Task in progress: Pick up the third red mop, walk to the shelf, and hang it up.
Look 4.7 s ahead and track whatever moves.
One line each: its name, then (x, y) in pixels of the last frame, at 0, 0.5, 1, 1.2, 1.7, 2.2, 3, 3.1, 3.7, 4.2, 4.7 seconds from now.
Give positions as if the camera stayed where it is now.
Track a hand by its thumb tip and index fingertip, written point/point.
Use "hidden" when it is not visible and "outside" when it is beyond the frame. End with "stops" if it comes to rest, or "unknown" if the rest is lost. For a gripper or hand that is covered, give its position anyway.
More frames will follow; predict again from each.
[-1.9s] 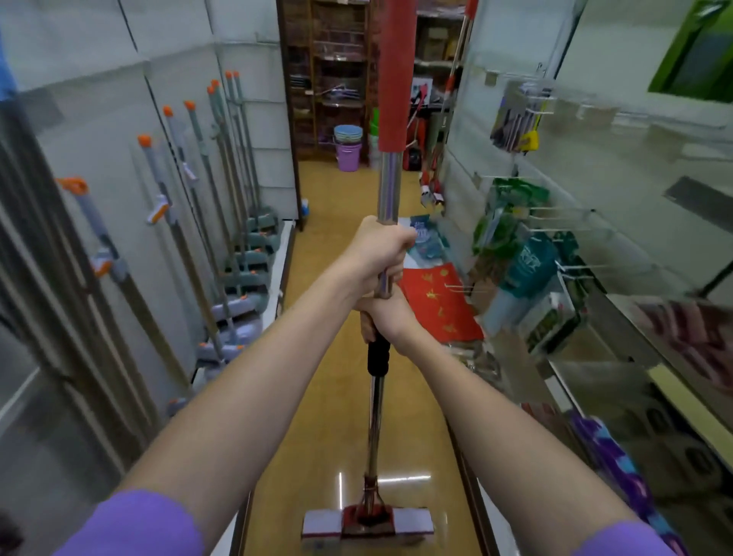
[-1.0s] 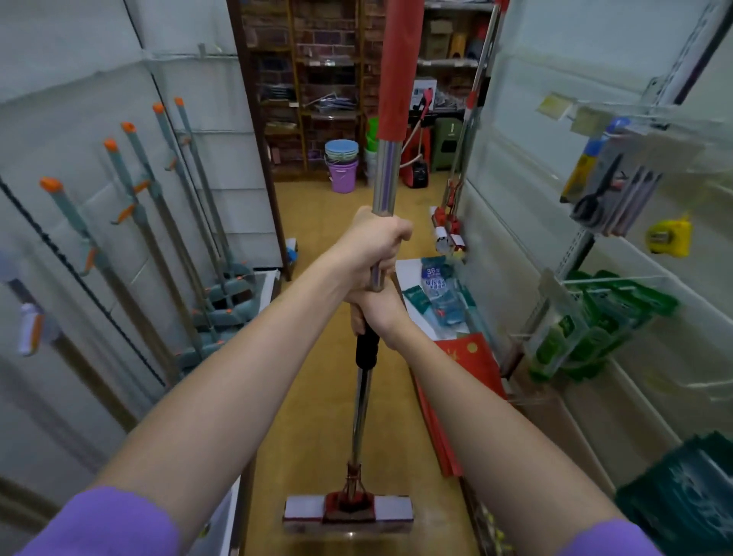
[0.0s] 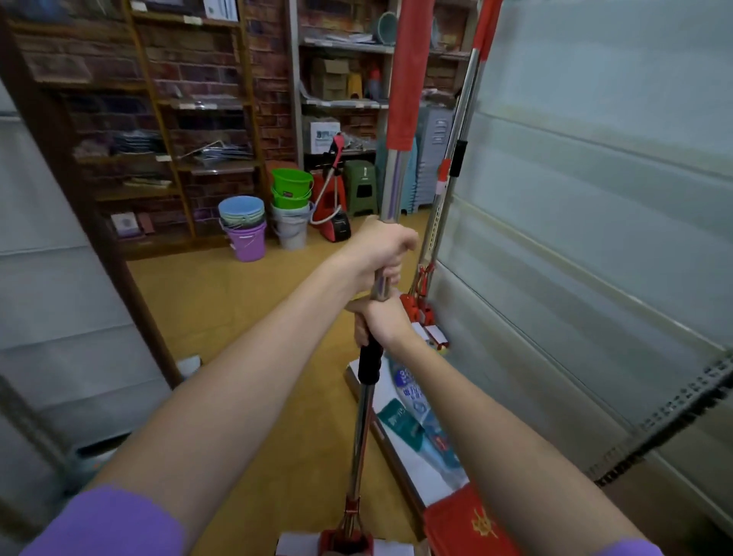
red-handled sponge mop with black and red grip: (371, 350) (364, 248) (371, 208) (377, 199) (390, 191) (395, 175) (405, 174) (408, 174) (430, 172) (439, 173) (436, 175)
left hand: (411, 251)/(394, 247) (394, 172)/(379, 160) (394, 143)/(377, 132) (400, 136)/(384, 125) (414, 130)/(400, 118) (417, 111)/(402, 101) (428, 111)/(415, 100) (432, 111)/(419, 101) (456, 112)/(445, 103) (468, 111)/(454, 105) (460, 104)/(450, 109)
right hand: (350, 311)/(365, 325) (352, 215)/(359, 218) (363, 175)/(362, 177) (372, 166)/(368, 166) (388, 161)/(385, 160) (394, 145)/(391, 142) (405, 142)/(403, 140) (408, 143)/(405, 140) (426, 138)/(428, 138) (442, 143)/(436, 140) (445, 149)/(436, 142)

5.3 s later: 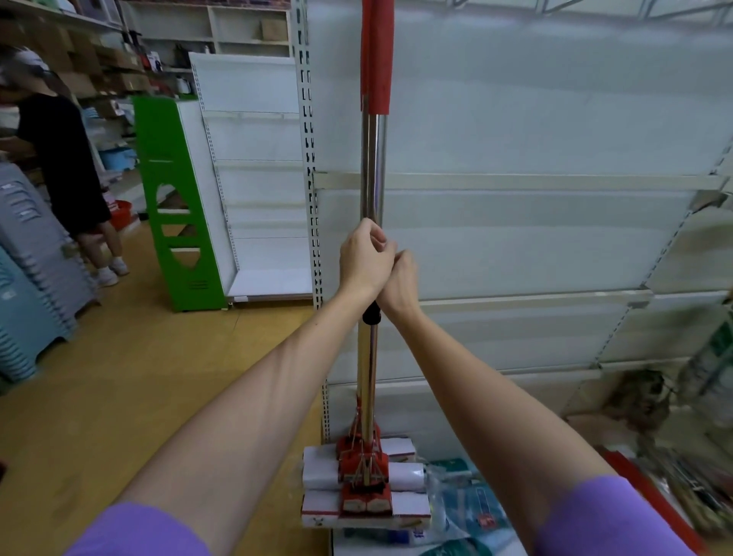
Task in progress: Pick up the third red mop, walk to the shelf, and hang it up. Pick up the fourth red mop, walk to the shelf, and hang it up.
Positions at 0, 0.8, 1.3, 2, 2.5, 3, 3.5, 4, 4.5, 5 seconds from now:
left hand: (390, 242)/(383, 242) (549, 303)/(544, 304) outside outside outside outside outside outside outside outside
right hand: (375, 262)/(383, 264) (514, 343)/(525, 345) outside outside outside outside outside outside outside outside

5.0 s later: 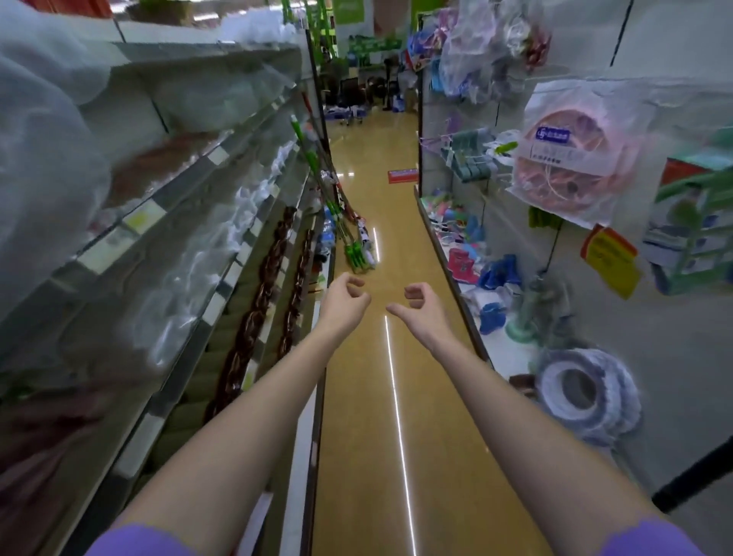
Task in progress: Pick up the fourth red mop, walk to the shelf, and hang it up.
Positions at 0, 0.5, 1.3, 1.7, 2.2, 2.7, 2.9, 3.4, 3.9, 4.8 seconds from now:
red-handled sponge mop with red label: (332, 174) (332, 174) (332, 174) (332, 174) (332, 174) (332, 174) (332, 174) (332, 174) (332, 174) (324, 135)
left hand: (368, 293)/(363, 284) (370, 219)/(367, 216) (368, 159)/(365, 160) (374, 144)/(372, 144) (365, 136)/(364, 135) (354, 129)/(353, 129) (354, 129)/(353, 128) (354, 123)/(353, 122) (335, 127)/(332, 128) (319, 126)/(316, 127)
right hand: (385, 303)/(403, 289) (380, 219)/(392, 212) (375, 161)/(383, 161) (383, 145)/(389, 146) (374, 140)/(379, 140) (362, 129)/(366, 129) (361, 128)/(364, 127) (361, 120)/(364, 121) (342, 120)/(342, 120) (326, 140)/(321, 143)

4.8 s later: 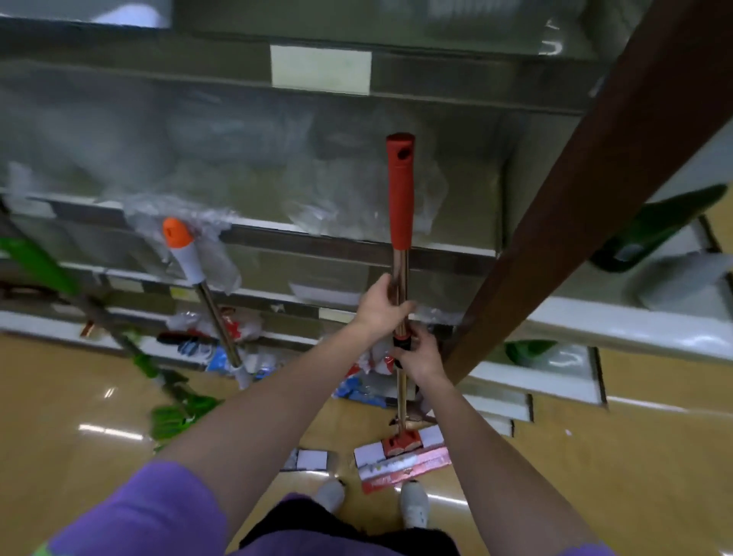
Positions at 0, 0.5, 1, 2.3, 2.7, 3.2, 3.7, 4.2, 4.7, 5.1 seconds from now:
red-handled sponge mop with red label: (402, 335) (380, 367) (264, 422) outside outside outside outside outside outside outside
left hand: (416, 303)/(403, 289) (393, 326)/(387, 339) (217, 367)/(207, 374) outside outside outside outside outside outside outside
right hand: (385, 347)/(395, 329) (371, 390)/(367, 368) (251, 466)/(264, 455) outside outside outside outside outside outside outside

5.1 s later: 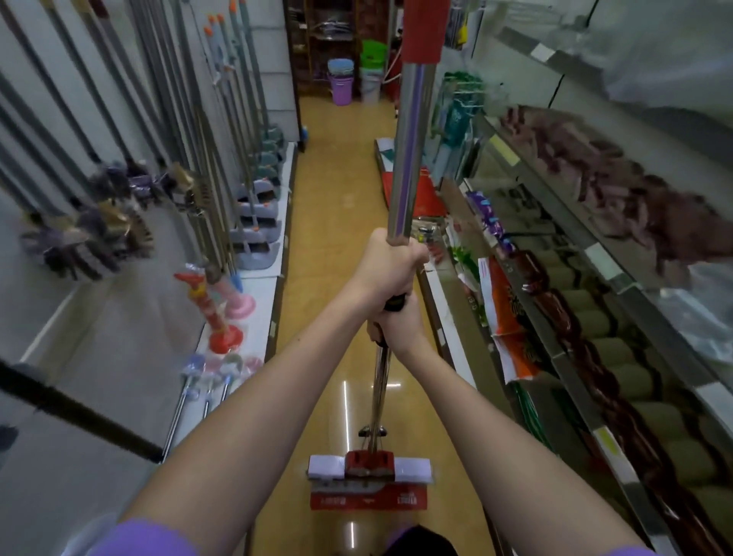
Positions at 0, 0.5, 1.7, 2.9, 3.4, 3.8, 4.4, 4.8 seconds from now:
red-handled sponge mop with red label: (393, 306) (392, 172) (351, 70) (349, 23) (364, 25) (375, 18) (388, 18) (389, 12)
left hand: (419, 260)/(399, 256) (408, 143)/(402, 134) (360, 54)/(352, 47) (357, 10)/(350, 8) (372, 13)/(365, 8) (382, 6)/(376, 3) (394, 9)/(391, 6) (393, 2)/(391, 0)
right hand: (371, 314)/(372, 315) (376, 184)/(382, 183) (344, 79)/(347, 77) (344, 30)/(347, 29) (360, 32)/(363, 33) (371, 25)/(375, 25) (385, 23)/(386, 24) (390, 19)/(389, 18)

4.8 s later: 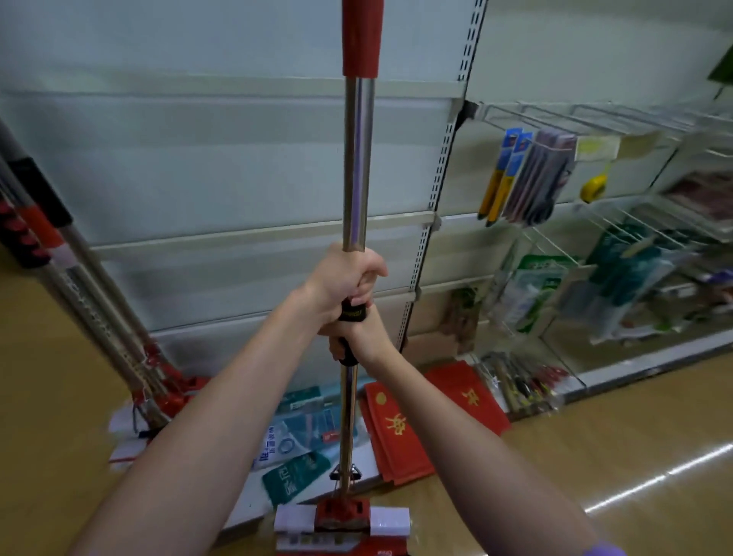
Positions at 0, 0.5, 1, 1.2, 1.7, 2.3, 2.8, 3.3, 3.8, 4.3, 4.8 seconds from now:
red-handled sponge mop with red label: (353, 315) (296, 311) (101, 346) (28, 356) outside outside outside outside outside outside outside
left hand: (386, 275)/(360, 279) (329, 270)/(299, 270) (150, 298)/(73, 302) (75, 301)/outside outside outside outside outside outside outside outside
right hand: (321, 332)/(336, 332) (270, 328)/(280, 329) (87, 360)/(99, 366) (21, 367)/(31, 373) outside outside outside outside (1, 242)/(9, 255) outside outside/(8, 231)

